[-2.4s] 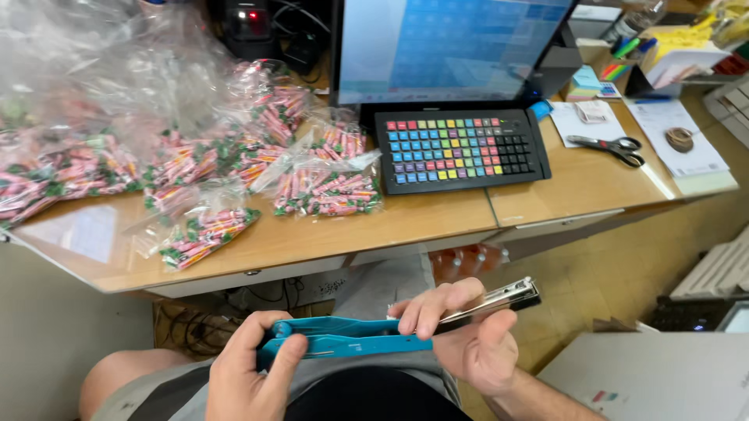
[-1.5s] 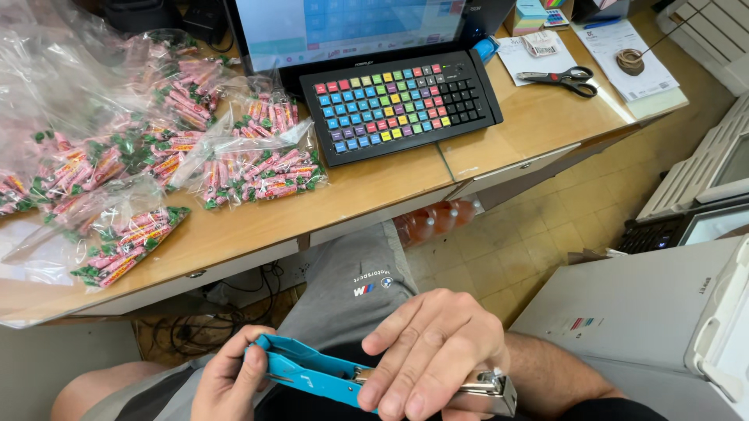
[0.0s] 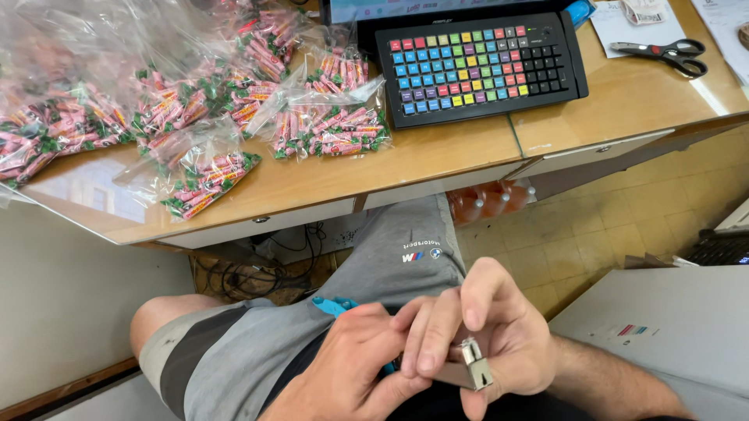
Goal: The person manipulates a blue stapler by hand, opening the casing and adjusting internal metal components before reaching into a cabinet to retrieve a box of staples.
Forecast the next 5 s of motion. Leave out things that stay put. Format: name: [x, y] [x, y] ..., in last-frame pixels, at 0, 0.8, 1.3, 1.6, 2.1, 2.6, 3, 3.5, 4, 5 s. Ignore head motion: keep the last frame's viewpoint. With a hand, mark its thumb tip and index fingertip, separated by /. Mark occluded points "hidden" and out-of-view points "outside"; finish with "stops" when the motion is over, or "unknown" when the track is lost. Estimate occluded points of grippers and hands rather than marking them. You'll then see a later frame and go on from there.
blue and metal plier stapler: [407, 349] [393, 353] [388, 354] [391, 372] [394, 377] [386, 372] [393, 368] [350, 376] [333, 369] [326, 350]
left hand: [427, 377]/[428, 362] [412, 375]/[430, 374] [407, 385]/[391, 381] [402, 409]/[422, 392] outside/[415, 409] [386, 406]/[399, 393] [398, 403]/[412, 394] outside/[363, 403] [330, 393]/[341, 406] [321, 370]/[337, 383]
right hand: [472, 411]/[477, 328] [442, 412]/[434, 327] [481, 398]/[429, 348] [454, 375]/[441, 381] [466, 406]/[452, 415] [466, 399]/[452, 381] [468, 379]/[474, 387] [476, 396]/[478, 408] [411, 366]/[421, 380] [397, 333]/[401, 347]

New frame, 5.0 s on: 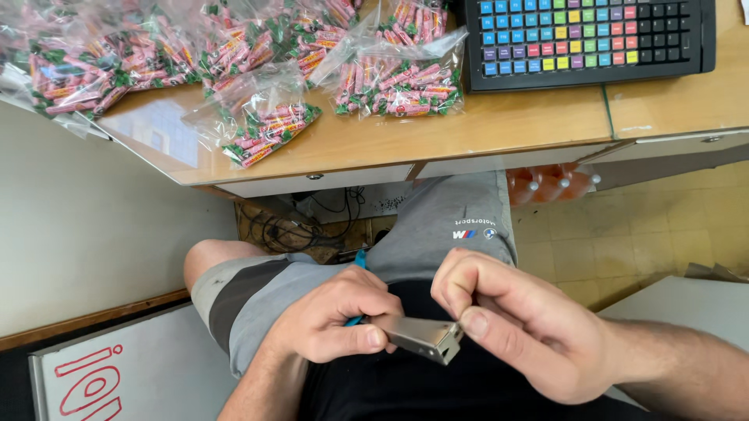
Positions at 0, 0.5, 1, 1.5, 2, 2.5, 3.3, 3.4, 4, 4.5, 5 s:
blue and metal plier stapler: [386, 319] [373, 316] [375, 322] [368, 311] [345, 331] [333, 324] [368, 315] [345, 326] [323, 331] [335, 371] [316, 398]
left hand: [381, 338]/[388, 350] [359, 329]/[359, 336] [371, 342]/[373, 344] [404, 348]/[404, 309] [380, 341]/[378, 306] [367, 313]/[371, 308] [408, 333]/[393, 298] [411, 349]/[396, 314] [237, 297]/[251, 281] [273, 301]/[285, 279] [283, 328]/[276, 294]
right hand: [474, 315]/[470, 329] [464, 333]/[442, 302] [454, 323]/[456, 331] [492, 293]/[499, 313] [478, 418]/[461, 367] [467, 387]/[471, 353] [431, 326]/[427, 294] [423, 343]/[424, 308] [394, 392]/[389, 334] [293, 321]/[293, 302] [293, 308]/[274, 305]

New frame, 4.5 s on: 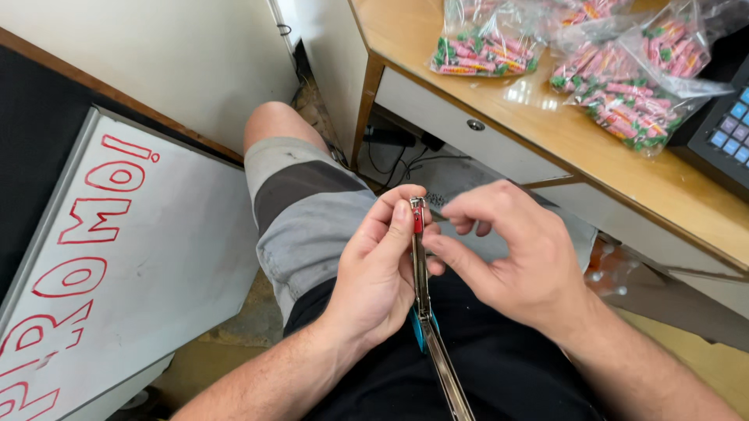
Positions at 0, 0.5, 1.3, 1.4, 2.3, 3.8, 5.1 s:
blue and metal plier stapler: [424, 306] [414, 321] [416, 321] [413, 318] [427, 318] [431, 320] [435, 319]
left hand: [405, 206]/[422, 193] [422, 237]/[426, 202] [417, 252]/[412, 215] [416, 253]/[406, 214] [447, 297]/[425, 284] [443, 326]/[434, 310] [446, 329]/[431, 310]
right hand: [430, 237]/[448, 220] [441, 225]/[423, 211] [426, 276]/[414, 228] [440, 284]/[434, 255] [477, 277]/[466, 275] [495, 337]/[489, 320] [504, 317]/[492, 323]

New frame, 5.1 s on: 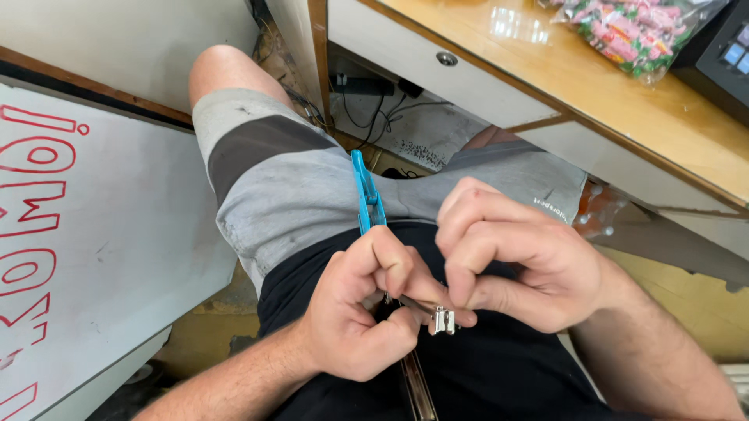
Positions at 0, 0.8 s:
left hand: [410, 307]/[387, 291] [407, 241]/[377, 236]
right hand: [468, 295]/[458, 299] [419, 245]/[424, 195]

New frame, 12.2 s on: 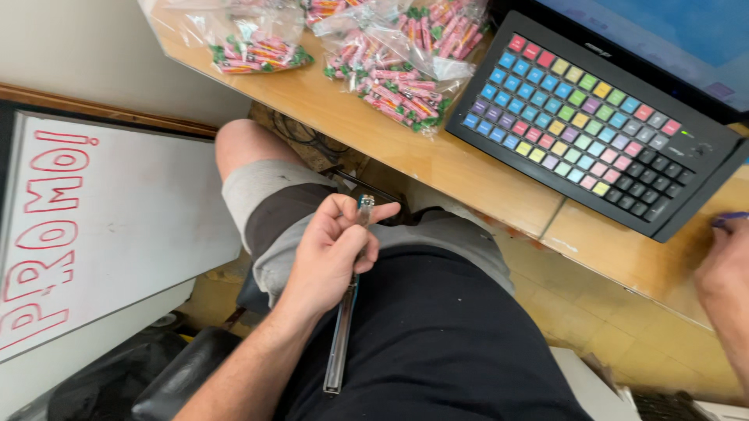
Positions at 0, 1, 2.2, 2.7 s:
blue and metal plier stapler: [350, 292] [349, 263] hidden [358, 245]
small dark blue staple remover: hidden [698, 230] [718, 248] [713, 238]
left hand: [358, 236]/[348, 223] [341, 249]/[336, 235] unknown

